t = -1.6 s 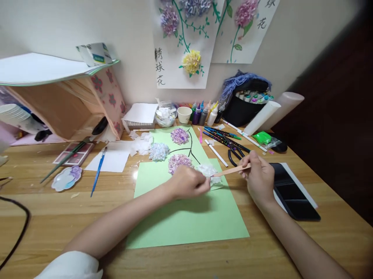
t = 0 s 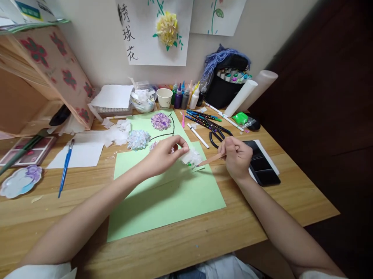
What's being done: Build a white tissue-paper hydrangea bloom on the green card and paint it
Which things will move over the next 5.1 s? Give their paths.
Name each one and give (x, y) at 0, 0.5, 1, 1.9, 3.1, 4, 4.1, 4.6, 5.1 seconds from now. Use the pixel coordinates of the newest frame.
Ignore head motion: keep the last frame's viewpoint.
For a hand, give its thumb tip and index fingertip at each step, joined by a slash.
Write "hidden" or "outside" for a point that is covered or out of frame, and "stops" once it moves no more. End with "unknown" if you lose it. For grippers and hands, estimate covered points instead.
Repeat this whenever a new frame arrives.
wooden craft stick: (214, 158) (212, 159) (216, 158) (206, 139) (207, 139) (210, 162) (210, 161) (211, 162) (212, 167)
white tissue piece: (186, 156) (195, 173) (199, 169) (197, 157) (195, 157) (196, 163) stops
left hand: (188, 148)/(186, 152) (194, 170)/(194, 173) (195, 166)/(195, 168) (191, 151)/(189, 152) (195, 162)/(193, 166) (191, 165)/(189, 168) stops
right hand: (225, 139)/(223, 154) (218, 146)/(218, 161) (223, 144)/(222, 159) (209, 140)/(202, 139) (213, 138)/(207, 149) (213, 162)/(214, 166) (213, 162)/(214, 166) (214, 161)/(215, 166) (213, 167)/(218, 174)

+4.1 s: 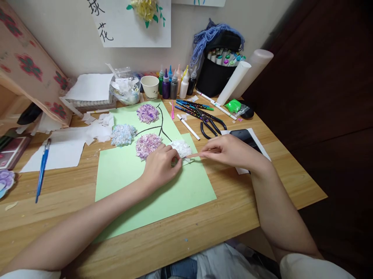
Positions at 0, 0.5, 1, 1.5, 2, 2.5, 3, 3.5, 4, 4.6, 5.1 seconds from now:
wooden craft stick: (198, 154) (200, 155) (201, 160) (203, 161) (209, 134) (236, 142) (196, 162) (195, 161) (197, 157) (209, 151) (203, 153)
left hand: (180, 159)/(177, 163) (180, 160)/(177, 163) (181, 160)/(178, 162) (171, 156)/(170, 159) (175, 159)/(175, 160) (178, 164)/(180, 167) (178, 158)/(177, 161) (176, 157)/(177, 158) (181, 173)/(174, 181) (175, 161)/(167, 173) (101, 131)/(102, 129)
right hand: (201, 155)/(203, 159) (202, 154)/(204, 159) (201, 160)/(208, 167) (204, 161)/(212, 170) (215, 139)/(209, 137) (215, 132)/(215, 152) (186, 159)/(196, 169) (188, 156)/(196, 168) (188, 148)/(198, 162) (201, 137)/(204, 157) (195, 143)/(197, 159)

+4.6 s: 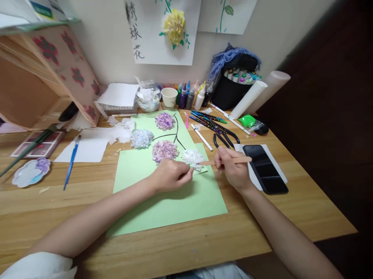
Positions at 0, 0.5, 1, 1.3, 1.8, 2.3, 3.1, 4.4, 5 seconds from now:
wooden craft stick: (225, 161) (218, 163) (217, 165) (216, 166) (215, 169) (214, 165) (219, 160) (216, 174) (216, 169)
white tissue piece: hidden (126, 129) (126, 126) (122, 127) (125, 128) (188, 161) (193, 168) (196, 165) (196, 167)
left hand: (190, 167)/(180, 178) (124, 132)/(124, 130) (126, 129)/(124, 130) (124, 128)/(120, 124) (124, 130)/(124, 126) (185, 161)/(188, 154) (191, 171)/(187, 173) (192, 167)/(190, 169) (188, 171)/(186, 178)
right hand: (218, 147)/(219, 167) (211, 152)/(212, 168) (211, 155)/(212, 170) (209, 156)/(210, 171) (208, 159)/(210, 174) (197, 159)/(200, 162) (208, 154)/(206, 158) (207, 168)/(211, 181) (208, 159)/(210, 174)

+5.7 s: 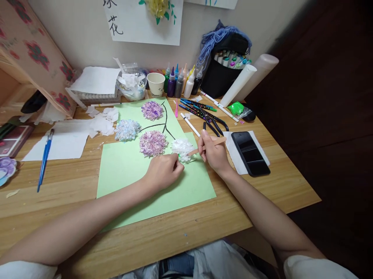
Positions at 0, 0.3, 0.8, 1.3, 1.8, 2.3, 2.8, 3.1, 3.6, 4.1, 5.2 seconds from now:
wooden craft stick: (207, 146) (216, 144) (215, 149) (210, 155) (198, 159) (199, 147) (209, 150) (203, 153) stops
white tissue piece: hidden hidden hidden hidden hidden hidden hidden hidden (107, 119) (110, 117) (99, 127)
left hand: (176, 163)/(176, 169) (169, 152)/(167, 161) (164, 158)/(164, 160) (177, 154)/(176, 156) (177, 151)/(176, 152) (183, 172)/(177, 179) (171, 151)/(165, 161) (107, 109)/(105, 113) (111, 120)/(110, 123) (108, 111)/(107, 119) (106, 112)/(105, 107)
right hand: (203, 130)/(201, 152) (214, 125)/(209, 150) (211, 133)/(206, 157) (205, 142)/(201, 163) (190, 153)/(192, 165) (191, 136)/(191, 154) (206, 135)/(199, 154) (200, 140)/(195, 158) stops

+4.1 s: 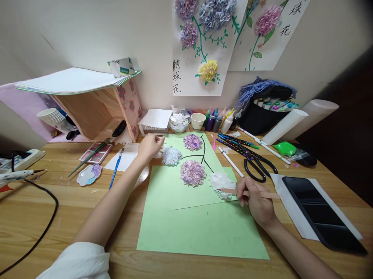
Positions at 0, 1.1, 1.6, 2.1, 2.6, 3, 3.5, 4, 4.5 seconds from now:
wooden craft stick: (250, 193) (249, 192) (260, 193) (256, 201) (248, 205) (246, 202) (242, 188) (259, 192) (259, 193)
white tissue piece: (163, 143) (158, 151) (218, 199) (218, 195) (224, 190) stops
left hand: (163, 139)/(160, 145) (165, 141)/(164, 137) (213, 194)/(220, 193) (209, 192)/(218, 191) (214, 188)/(219, 188) (216, 189)/(220, 190) (216, 189)/(216, 194) (212, 181)/(209, 176) (211, 175)/(210, 178)
right hand: (245, 179)/(240, 197) (245, 177)/(239, 196) (257, 177)/(248, 196) (248, 187)/(248, 208) (238, 195)/(241, 210) (237, 192)/(241, 207) (236, 174)/(238, 195) (253, 175)/(248, 197) (254, 177)/(248, 198)

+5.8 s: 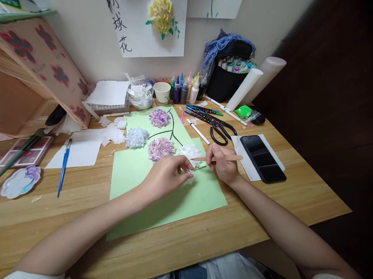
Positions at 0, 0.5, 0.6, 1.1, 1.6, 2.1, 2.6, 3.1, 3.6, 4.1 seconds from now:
wooden craft stick: (217, 158) (207, 153) (204, 154) (208, 157) (221, 154) (208, 163) (207, 162) (210, 163) (205, 163) (212, 159)
white tissue piece: (191, 169) (190, 160) (186, 159) (187, 156) (190, 162) stops
left hand: (191, 173)/(191, 171) (188, 159)/(187, 156) (187, 159)/(186, 155) (187, 161)/(185, 157) (183, 166)/(184, 163) (183, 162)/(184, 158) stops
right hand: (212, 145)/(208, 165) (195, 153)/(195, 155) (191, 160)/(196, 158) (191, 162)/(201, 160) (218, 141)/(202, 156) (200, 156)/(197, 171) (198, 154)/(197, 169) (202, 152)/(199, 169) (196, 154)/(198, 169) (203, 146)/(200, 166)

